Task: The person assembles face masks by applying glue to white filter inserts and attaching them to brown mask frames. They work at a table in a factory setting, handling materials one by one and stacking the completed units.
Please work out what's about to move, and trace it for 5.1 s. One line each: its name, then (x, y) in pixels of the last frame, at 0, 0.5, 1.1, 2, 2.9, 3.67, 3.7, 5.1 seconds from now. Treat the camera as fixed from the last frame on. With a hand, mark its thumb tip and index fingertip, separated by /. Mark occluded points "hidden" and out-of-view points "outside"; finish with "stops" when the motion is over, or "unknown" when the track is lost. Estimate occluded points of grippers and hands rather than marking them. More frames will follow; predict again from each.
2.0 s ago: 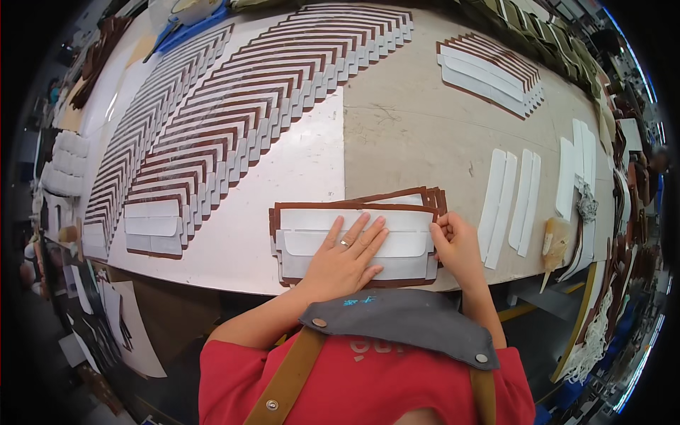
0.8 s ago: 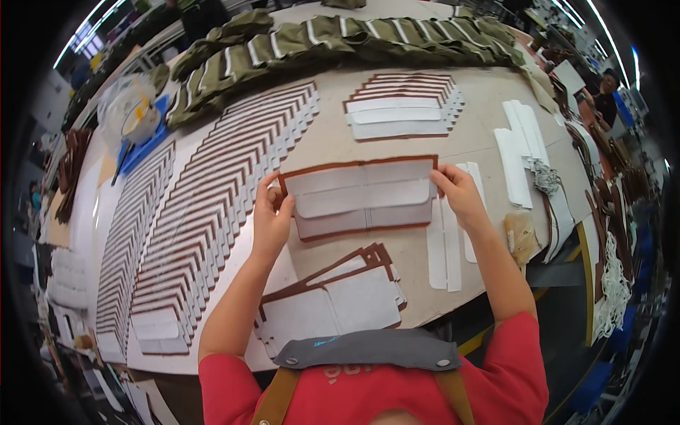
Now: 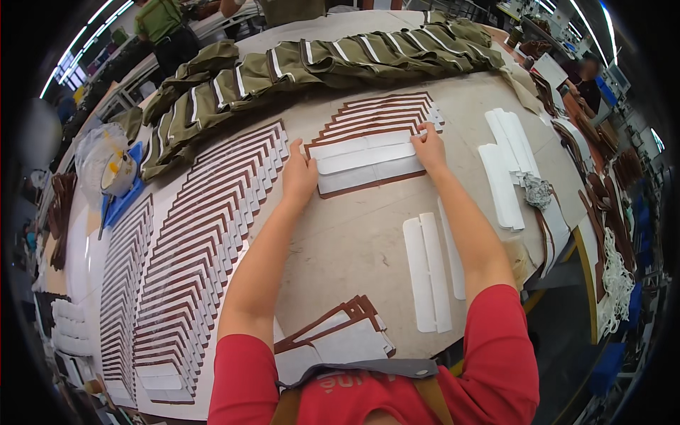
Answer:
white slotted insert: (427, 272) (427, 272) (427, 272) (427, 272) (427, 272) (431, 278) (429, 277) (295, 341)
left hand: (312, 161)/(299, 142) (333, 169)/(332, 159) (338, 173)/(336, 160) (341, 171)/(336, 158) (341, 172)/(338, 160) (324, 215)/(325, 198) (320, 228)/(321, 211) (264, 366)/(257, 354)
right hand: (412, 139)/(419, 130) (422, 127)/(426, 123) (417, 124)/(421, 121) (359, 136)/(357, 131) (352, 135)/(355, 132) (410, 224)/(416, 219) (410, 224)/(415, 219) (372, 316)/(366, 291)

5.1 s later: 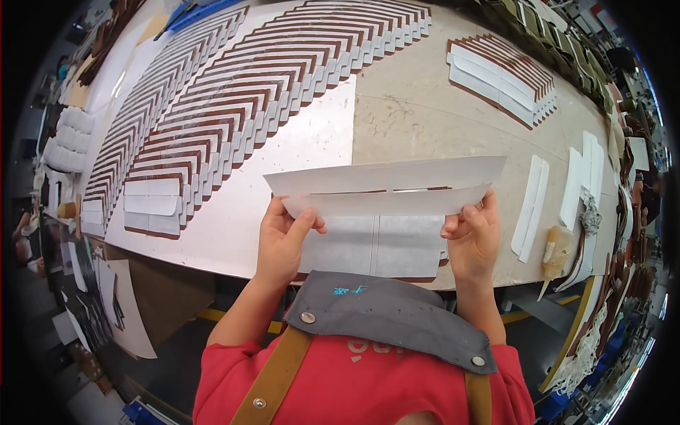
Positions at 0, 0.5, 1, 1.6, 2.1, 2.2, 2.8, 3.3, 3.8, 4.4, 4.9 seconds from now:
white slotted insert: (387, 189) (372, 234) (372, 235) (375, 235) (367, 235) (367, 235) (367, 234) (370, 233) (369, 234) (371, 228) (368, 227)
left hand: (310, 212)/(307, 195) (306, 252)/(294, 243) (307, 247)/(311, 226) (310, 245)/(313, 223) (298, 243)/(308, 223) (297, 242)/(308, 223) (303, 238)/(308, 225) (357, 249)/(362, 240) (336, 248)/(347, 229) (311, 242)/(311, 215) (305, 239)/(305, 213)
right hand: (469, 207)/(471, 182) (435, 259)/(450, 231) (433, 259)/(433, 238) (435, 258)/(433, 236) (434, 256)/(432, 230) (433, 256)/(433, 228) (462, 230)/(464, 209) (390, 211)/(389, 203) (387, 211)/(392, 207) (405, 205)/(409, 201) (451, 218)/(444, 202)

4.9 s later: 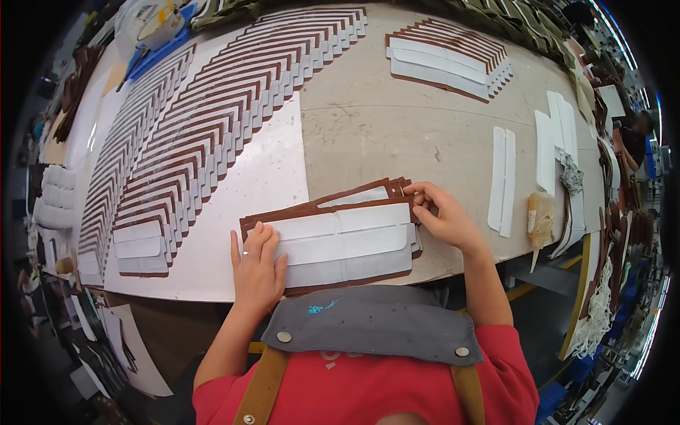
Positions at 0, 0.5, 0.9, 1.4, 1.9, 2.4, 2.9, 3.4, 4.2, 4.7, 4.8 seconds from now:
white slotted insert: (339, 234) (340, 234) (341, 237) (353, 224) (341, 219) (348, 220) (341, 216) (360, 195) (430, 68) stops
brown-edged panel: (339, 245) (341, 246) (342, 247) (353, 236) (340, 231) (348, 232) (342, 229) (360, 207) (428, 78) stops
left hand: (280, 257)/(275, 232) (319, 263)/(306, 224) (273, 238)/(252, 207) (282, 229)/(262, 194) (407, 254)/(412, 213) (314, 236)/(292, 199) (267, 229)/(242, 203) (278, 197)/(266, 162) (374, 54)/(364, 36) (374, 59)/(366, 37) (375, 55)/(370, 33)
right hand: (418, 208)/(408, 194) (417, 208)/(411, 194) (414, 218)/(417, 217) (429, 211)/(430, 213) (420, 207)/(423, 209) (422, 209)/(427, 211) (421, 207)/(422, 209) (446, 187)/(443, 189) (479, 74)/(482, 76) (475, 78)/(477, 77) (475, 78)/(476, 76)

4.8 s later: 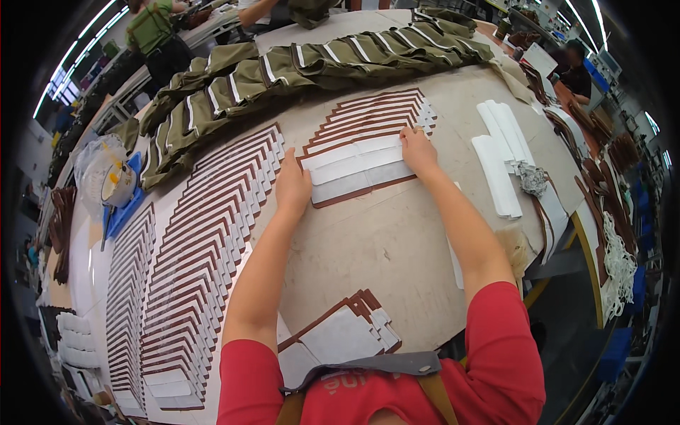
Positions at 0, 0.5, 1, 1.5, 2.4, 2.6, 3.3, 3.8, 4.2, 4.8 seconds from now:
white slotted insert: (454, 253) (454, 253) (457, 253) (273, 364) (310, 354) (309, 353) (307, 354) (313, 352) (303, 354) (307, 351)
left hand: (304, 169)/(291, 149) (294, 219)/(288, 204) (300, 284)/(298, 272) (292, 343)/(292, 323) (291, 390)/(281, 382) (286, 389)/(278, 375) (287, 387)/(277, 372) (284, 389)/(275, 374) (284, 381)/(277, 371) (311, 368)/(312, 355)
right hand: (403, 140)/(404, 136) (466, 175)/(466, 177) (440, 198)/(441, 194) (373, 286)/(361, 273) (375, 327)/(367, 309) (377, 328)/(366, 314) (377, 328)/(364, 315) (369, 328)/(354, 313) (359, 306)/(351, 298) (329, 322)/(324, 318)

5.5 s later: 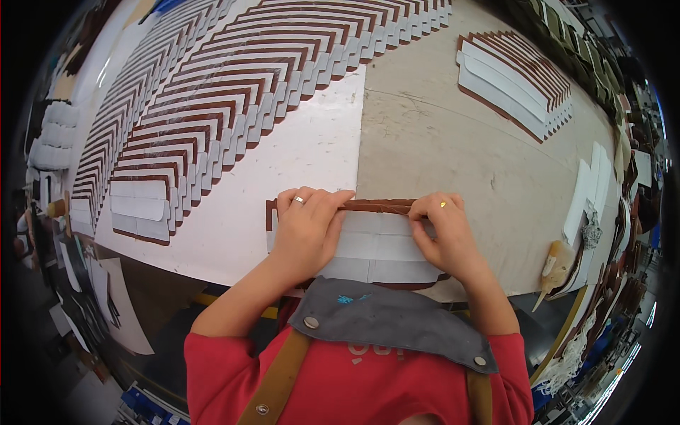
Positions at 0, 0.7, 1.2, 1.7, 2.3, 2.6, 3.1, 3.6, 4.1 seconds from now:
white slotted insert: (374, 235) (497, 115) (507, 85) (501, 86) (505, 86) (504, 86) (509, 89) stops
brown-edged panel: (372, 244) (475, 123) (492, 93) (488, 94) (492, 94) (490, 94) (495, 96) stops
left hand: (337, 217)/(349, 194) (410, 73)/(417, 38) (442, 49)/(441, 27) (447, 43)/(444, 34) (447, 40)/(445, 28) (440, 44)/(439, 26) (455, 59)/(459, 44) (480, 90)/(483, 75) (476, 87)/(481, 70)
right hand: (416, 224)/(416, 217) (528, 130)/(525, 126) (531, 108)/(540, 106) (531, 109)/(532, 108) (532, 109)/(533, 109) (530, 108)/(541, 108) (531, 108)/(537, 108) (539, 102)/(542, 99) (540, 102)/(540, 101)

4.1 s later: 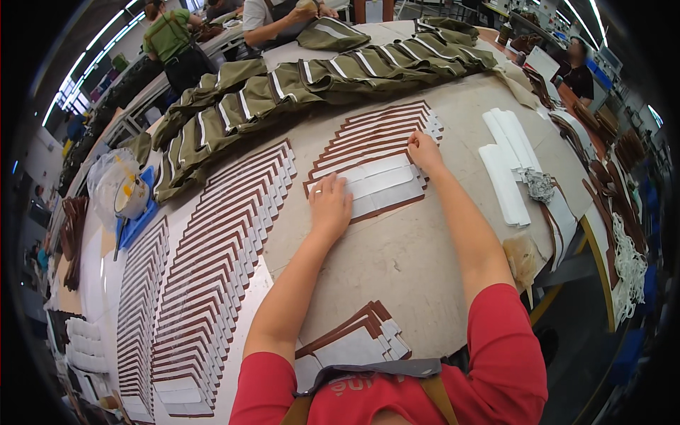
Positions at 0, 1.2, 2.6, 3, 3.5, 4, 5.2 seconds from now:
bunch of white inserts: (504, 185) (492, 157) (501, 183) (493, 175) (470, 230) (418, 290) (434, 291)
left hand: (348, 196)/(342, 179) (288, 192)/(281, 177) (348, 286)/(348, 271) (350, 299)/(350, 284) (402, 288)/(401, 268) (412, 286)/(410, 269) (411, 287)/(397, 264)
right hand: (412, 144)/(412, 143) (477, 167)/(482, 161) (500, 192)/(502, 186) (491, 191)/(493, 185) (475, 220)/(473, 215) (446, 266)/(445, 264) (475, 263)/(480, 246)

